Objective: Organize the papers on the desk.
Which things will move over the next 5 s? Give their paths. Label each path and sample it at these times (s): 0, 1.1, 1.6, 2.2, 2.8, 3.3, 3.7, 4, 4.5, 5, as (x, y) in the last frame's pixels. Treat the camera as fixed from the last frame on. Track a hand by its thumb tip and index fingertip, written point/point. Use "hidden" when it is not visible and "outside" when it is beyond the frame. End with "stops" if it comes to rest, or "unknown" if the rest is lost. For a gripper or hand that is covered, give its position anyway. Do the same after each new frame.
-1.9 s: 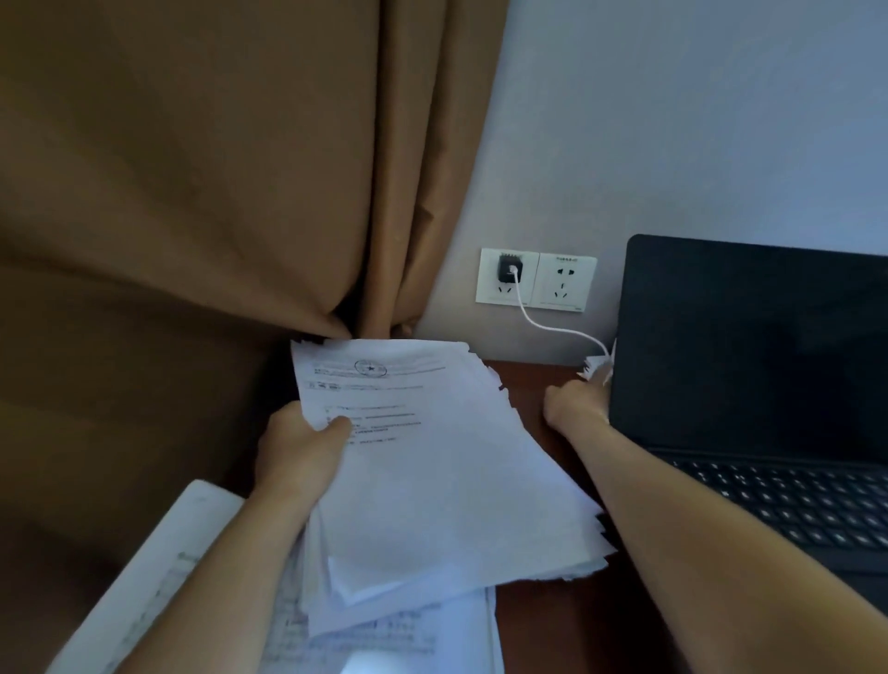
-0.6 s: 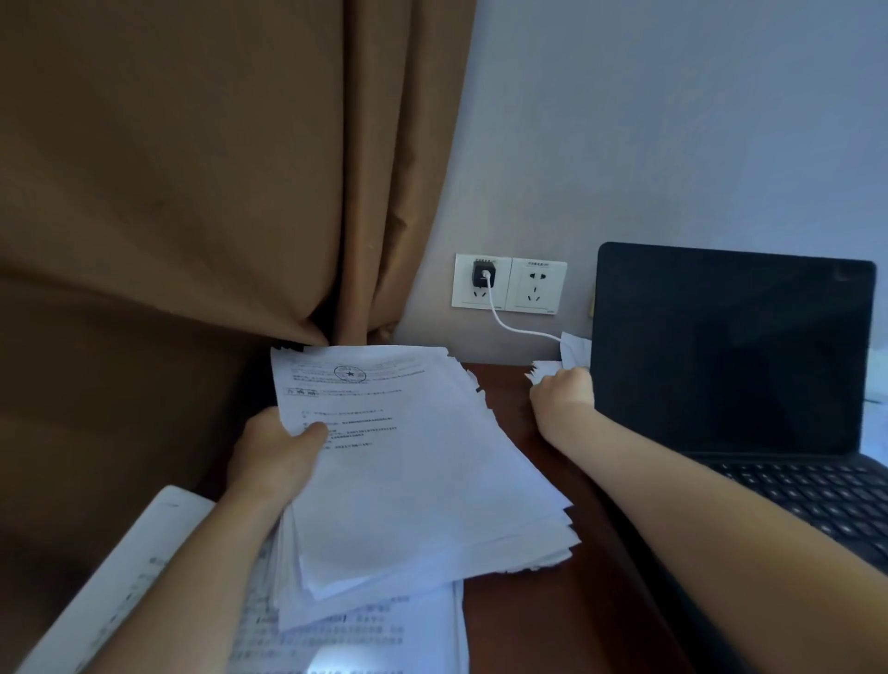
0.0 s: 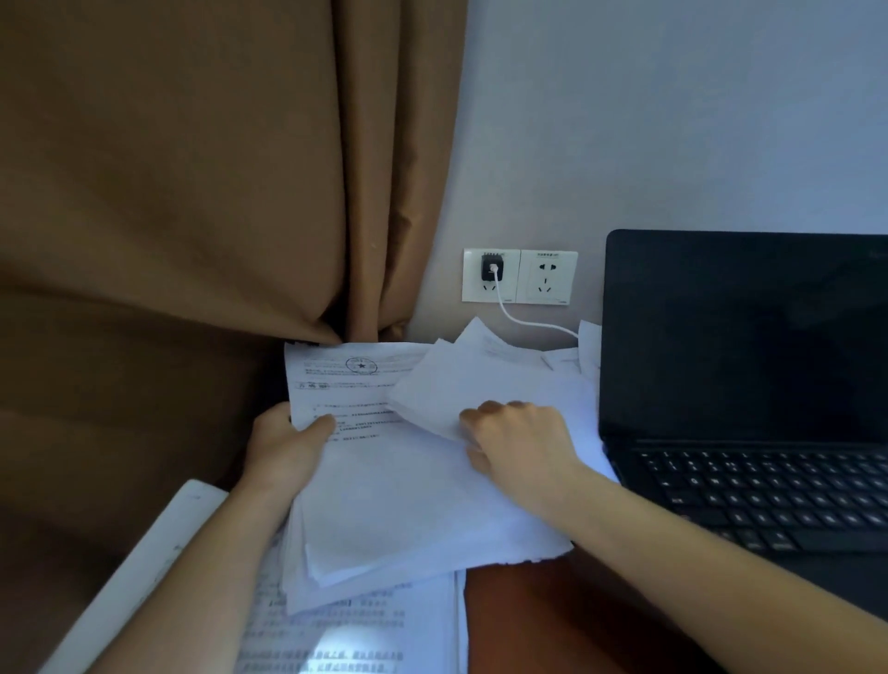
thick stack of white papers: (402, 486) hidden outside outside outside outside outside outside outside (799, 653)
small bunch of blank white sheets: (493, 389) outside (455, 594) (487, 659) (440, 631) (456, 613) (515, 581) hidden hidden hidden
right hand: (487, 476)/(487, 451) outside (486, 500)/(487, 447) (543, 533)/(539, 532) (544, 533)/(532, 537) (550, 537)/(541, 524) (604, 509)/(577, 476) (612, 576)/(564, 548) (605, 614)/(630, 631) outside

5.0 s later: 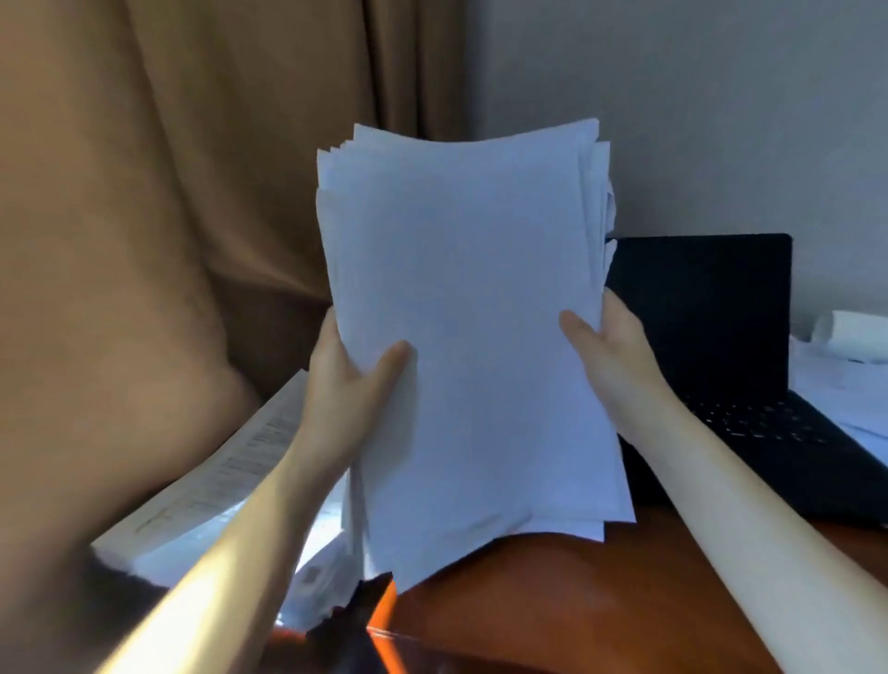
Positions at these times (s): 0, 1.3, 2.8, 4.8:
thick stack of white papers: (469, 347) (571, 383) (549, 363) (373, 496)
stack of printed documents: (229, 507) (229, 507) (229, 507) (336, 588)
left hand: (408, 336)/(378, 290) (422, 105)/(439, 157) (499, 364)/(477, 341) (311, 449)/(286, 424)
right hand: (561, 309)/(551, 278) (725, 80)/(805, 95) (608, 392)/(607, 368) (431, 447)/(434, 413)

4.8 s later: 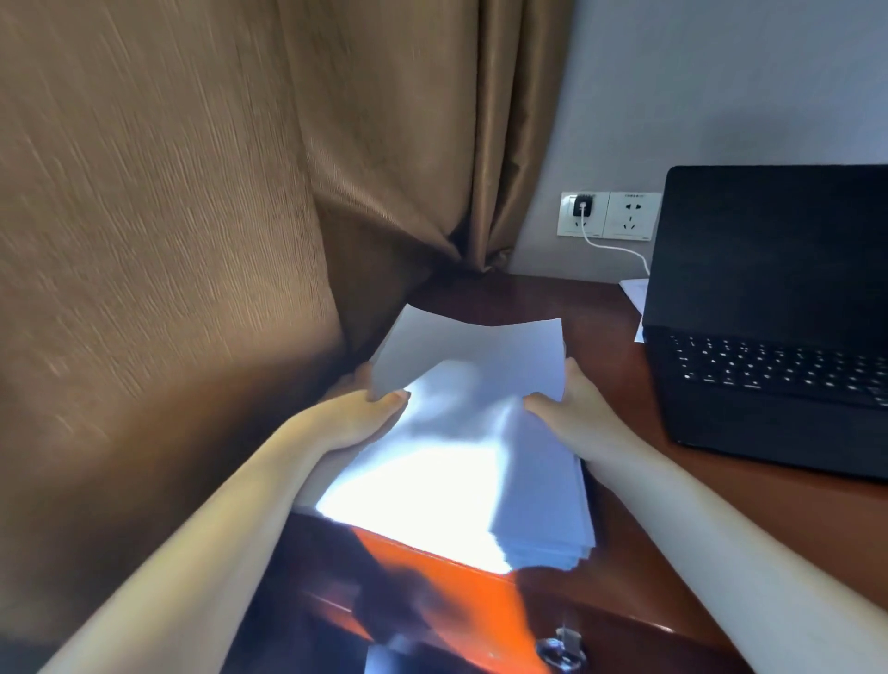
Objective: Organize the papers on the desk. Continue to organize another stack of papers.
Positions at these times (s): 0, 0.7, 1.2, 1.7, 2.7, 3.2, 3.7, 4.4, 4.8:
thick stack of white papers: (465, 438) (525, 434) (538, 425) (548, 225) (535, 300) (488, 389) (468, 369) (428, 346) (428, 346)
stack of printed documents: (451, 528) (523, 528) hidden hidden hidden hidden hidden hidden hidden
left hand: (403, 386)/(371, 358) (476, 369)/(452, 376) (496, 352)/(478, 346) (500, 202)/(468, 168) (486, 234)/(475, 227) (436, 324)/(413, 334) (421, 313)/(398, 323) (615, 340)/(602, 325) (878, 424)/(866, 422)
right hand: (530, 393)/(531, 357) (592, 383)/(594, 379) (608, 380)/(606, 383) (620, 214)/(633, 178) (607, 273)/(595, 266) (558, 353)/(561, 340) (529, 335)/(547, 327) (645, 349)/(626, 346) outside

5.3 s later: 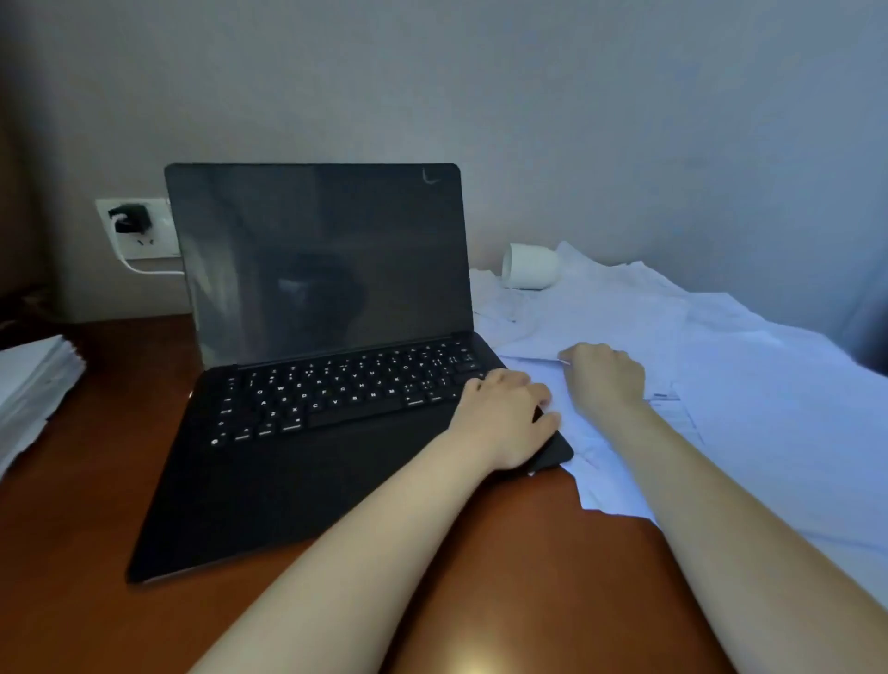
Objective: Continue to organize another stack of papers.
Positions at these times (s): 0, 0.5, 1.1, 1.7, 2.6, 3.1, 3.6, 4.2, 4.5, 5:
sheaf of white papers: (597, 327) (595, 291) (549, 353) (577, 244) (512, 296) (525, 340) (506, 379) (460, 397) (456, 396) (445, 389)
few blank white sheets: hidden hidden hidden hidden (695, 436) (680, 342) (598, 355) (663, 461) (668, 463) (656, 474)
left hand: (555, 408)/(545, 398) (527, 336)/(529, 369) (484, 342)/(505, 322) (521, 276)/(505, 243) (451, 324)/(460, 309) (456, 360)/(467, 348) (462, 384)/(479, 369) (464, 381)/(466, 356) (461, 374)/(465, 345) (449, 361)/(451, 344)
right hand: (583, 367)/(569, 363) (638, 312)/(628, 328) (609, 346)/(635, 325) (649, 272)/(654, 247) (673, 415)/(668, 410) (725, 351)/(743, 377) (595, 346)/(635, 389) (580, 417)/(591, 379) (664, 416)/(715, 392) (751, 404)/(753, 407)

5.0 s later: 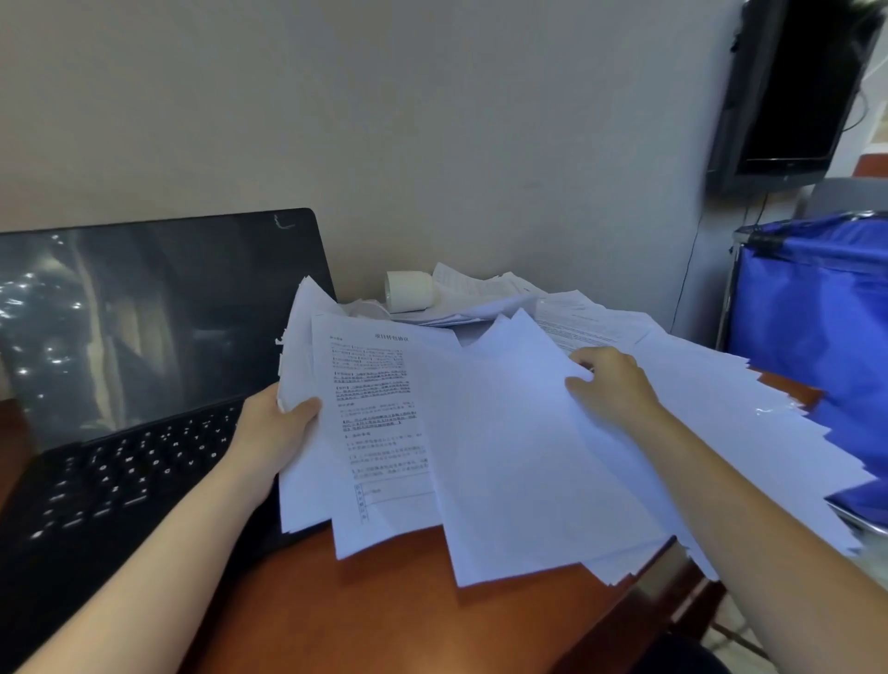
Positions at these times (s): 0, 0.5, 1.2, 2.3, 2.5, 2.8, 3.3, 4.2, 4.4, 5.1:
sheaf of white papers: (312, 424) (317, 423) (264, 297) (232, 280) (226, 283) (305, 401) (383, 456) (379, 414) (378, 438) (377, 431)
few blank white sheets: (520, 459) (496, 468) (501, 463) (502, 324) (485, 319) (422, 365) hidden hidden hidden hidden
printed form with table and QR code: (377, 431) (369, 438) (370, 408) (396, 490) (396, 490) (396, 490) (396, 490) (396, 490) (396, 490) (510, 471)
single white sheet: hidden hidden hidden hidden hidden hidden (485, 317) (430, 270) (402, 343) hidden
left hand: (316, 396)/(318, 379) (322, 400)/(324, 383) (242, 344)/(248, 323) (185, 317)/(179, 298) (174, 308)/(166, 290) (313, 372)/(317, 371) (310, 405)/(324, 405) (302, 395)/(308, 406) (304, 399)/(312, 410) (298, 401)/(302, 374)
right hand: (579, 383)/(581, 385) (522, 407)/(552, 389) (531, 421)/(563, 394) (550, 351)/(549, 333) (534, 358)/(538, 336) (510, 333)/(500, 317) (454, 383)/(455, 380) (505, 322)/(494, 340) (494, 395)/(456, 387) (504, 407)/(503, 398)

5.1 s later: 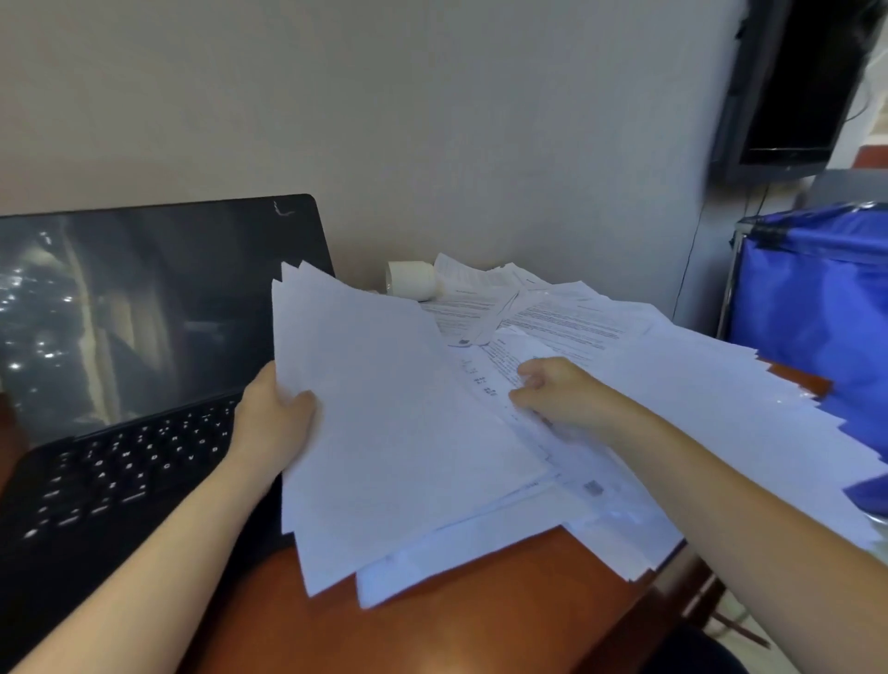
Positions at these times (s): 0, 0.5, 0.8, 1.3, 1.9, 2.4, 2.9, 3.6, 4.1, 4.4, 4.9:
sheaf of white papers: (382, 424) (392, 432) (393, 422) (408, 454) (393, 461) (421, 451) (427, 461) (426, 455) (423, 453) (414, 463) (393, 498)
printed form with table and QR code: (534, 466) (539, 442) (593, 420) (614, 366) (608, 301) (445, 439) (437, 457) (438, 450) (445, 448) (443, 461) (441, 493)
few printed sheets with QR code: hidden hidden hidden hidden (538, 404) (537, 389) (535, 374) (549, 362) (583, 344) (646, 311) (524, 398)
left hand: (300, 393)/(304, 366) (306, 395)/(313, 370) (322, 388)/(330, 370) (330, 396)/(340, 390) (316, 390)/(326, 402) (307, 368)/(319, 392) (359, 385)/(363, 381) (351, 383)/(359, 384) (349, 381)/(355, 382) (339, 387)/(344, 386) (363, 393)/(373, 399)
right hand: (513, 399)/(511, 389) (533, 387)/(539, 390) (629, 361)/(621, 380) (654, 368)/(642, 370) (644, 347)/(634, 342) (511, 391)/(499, 405) (516, 386)/(514, 376) (544, 397)/(528, 391) (600, 377)/(593, 357) (661, 364)/(672, 340) (605, 371)/(596, 347)

